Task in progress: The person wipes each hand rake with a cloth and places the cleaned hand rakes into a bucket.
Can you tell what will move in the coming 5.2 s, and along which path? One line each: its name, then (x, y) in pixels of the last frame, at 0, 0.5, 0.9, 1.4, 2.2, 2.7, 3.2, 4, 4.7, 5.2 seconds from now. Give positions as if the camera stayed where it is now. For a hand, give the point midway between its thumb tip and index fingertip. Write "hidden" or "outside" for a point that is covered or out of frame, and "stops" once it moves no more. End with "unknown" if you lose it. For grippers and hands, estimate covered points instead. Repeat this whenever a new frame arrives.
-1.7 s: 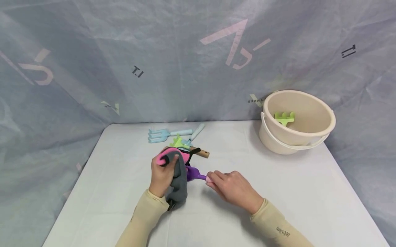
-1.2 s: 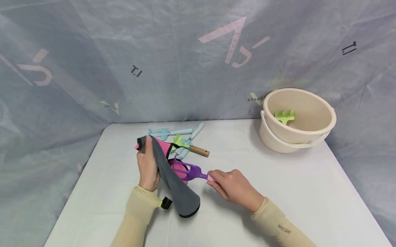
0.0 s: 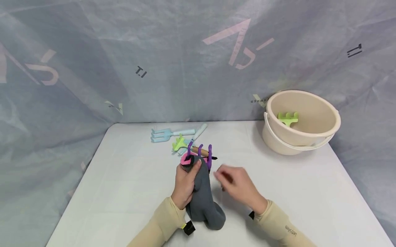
gray and pink cloth: (202, 192) (208, 207) (209, 211) (211, 212) (206, 212) (207, 211) (207, 209) (208, 213) (211, 210) (209, 206)
purple rake with pink handle: (207, 161) (227, 179) (227, 175) (226, 178) (223, 179) (226, 176) (235, 171) (238, 172) (241, 170) (259, 163)
left hand: (203, 161) (224, 176) (227, 178) (224, 182) (224, 184) (224, 182) (222, 180) (223, 184) (226, 184) (221, 187)
right hand: (214, 178) (213, 169) (217, 164) (219, 164) (219, 168) (225, 164) (244, 151) (249, 154) (258, 149) (280, 136)

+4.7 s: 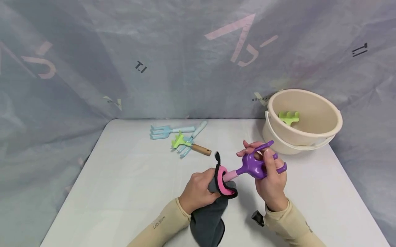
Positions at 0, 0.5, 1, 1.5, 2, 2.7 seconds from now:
gray and pink cloth: (210, 209) (208, 206) (203, 201) (202, 204) (203, 203) (196, 194)
purple rake with pink handle: (242, 170) (260, 163) (328, 137) (309, 122) (298, 125) (298, 125)
left hand: (226, 183) (221, 186) (214, 175) (214, 178) (214, 177) (198, 167)
right hand: (259, 149) (282, 137) (377, 130) (320, 122) (304, 128) (249, 130)

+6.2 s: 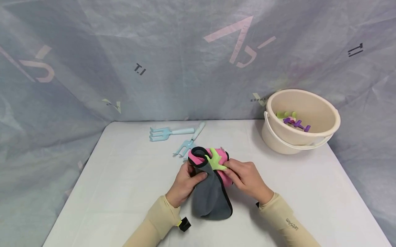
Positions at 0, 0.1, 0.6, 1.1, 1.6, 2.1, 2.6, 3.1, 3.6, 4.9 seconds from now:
gray and pink cloth: (209, 185) (209, 187) (202, 193) (202, 192) (200, 194) (200, 196) (200, 200) (200, 197) (199, 198) (196, 176)
green rake with wooden handle: (223, 167) (224, 168) (223, 172) (223, 171) (218, 181) (217, 179) (216, 183) (216, 181) (215, 186) (222, 166)
left hand: (209, 168) (209, 168) (204, 170) (206, 169) (203, 173) (203, 169) (202, 172) (200, 168) (199, 174) (195, 157)
right hand: (225, 171) (224, 171) (224, 174) (223, 173) (220, 184) (221, 184) (217, 184) (218, 183) (218, 192) (223, 169)

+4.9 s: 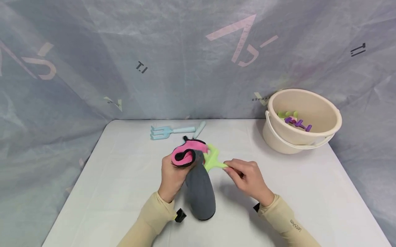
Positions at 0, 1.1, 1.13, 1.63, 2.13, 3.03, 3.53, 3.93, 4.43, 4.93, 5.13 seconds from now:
gray and pink cloth: (197, 175) (205, 166) (204, 167) (206, 165) (208, 165) (209, 164) (210, 164) (213, 168) (212, 168) (202, 165) (204, 164)
green rake with wooden handle: (223, 165) (221, 165) (221, 165) (221, 170) (225, 161) (227, 155) (224, 161) (222, 165) stops
left hand: (196, 155) (210, 165) stops
right hand: (224, 168) (222, 170) (221, 170) (221, 173) (226, 165) (229, 162) (223, 171) (224, 171) (226, 169) stops

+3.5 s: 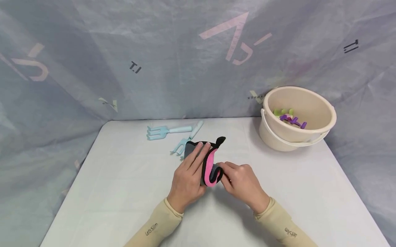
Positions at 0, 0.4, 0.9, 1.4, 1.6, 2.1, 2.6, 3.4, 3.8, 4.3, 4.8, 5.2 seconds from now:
gray and pink cloth: (205, 163) (208, 167) (207, 167) (198, 164) (200, 163) (205, 165) (196, 162) (208, 168) (205, 167) (205, 167) (204, 158) (197, 169)
green rake with wooden handle: (220, 160) (218, 164) (220, 162) (220, 163) (220, 165) (226, 153) (237, 147) (219, 162) (215, 165) (220, 161) stops
left hand: (208, 160) (213, 163) (212, 163) (201, 161) (207, 163) (209, 164) (195, 155) (211, 168) (207, 170) (203, 166) (208, 163) (206, 167)
right hand: (219, 170) (219, 170) (221, 168) (222, 169) (223, 169) (228, 161) (233, 153) (214, 168) (214, 172) (218, 168) (217, 175) (216, 170)

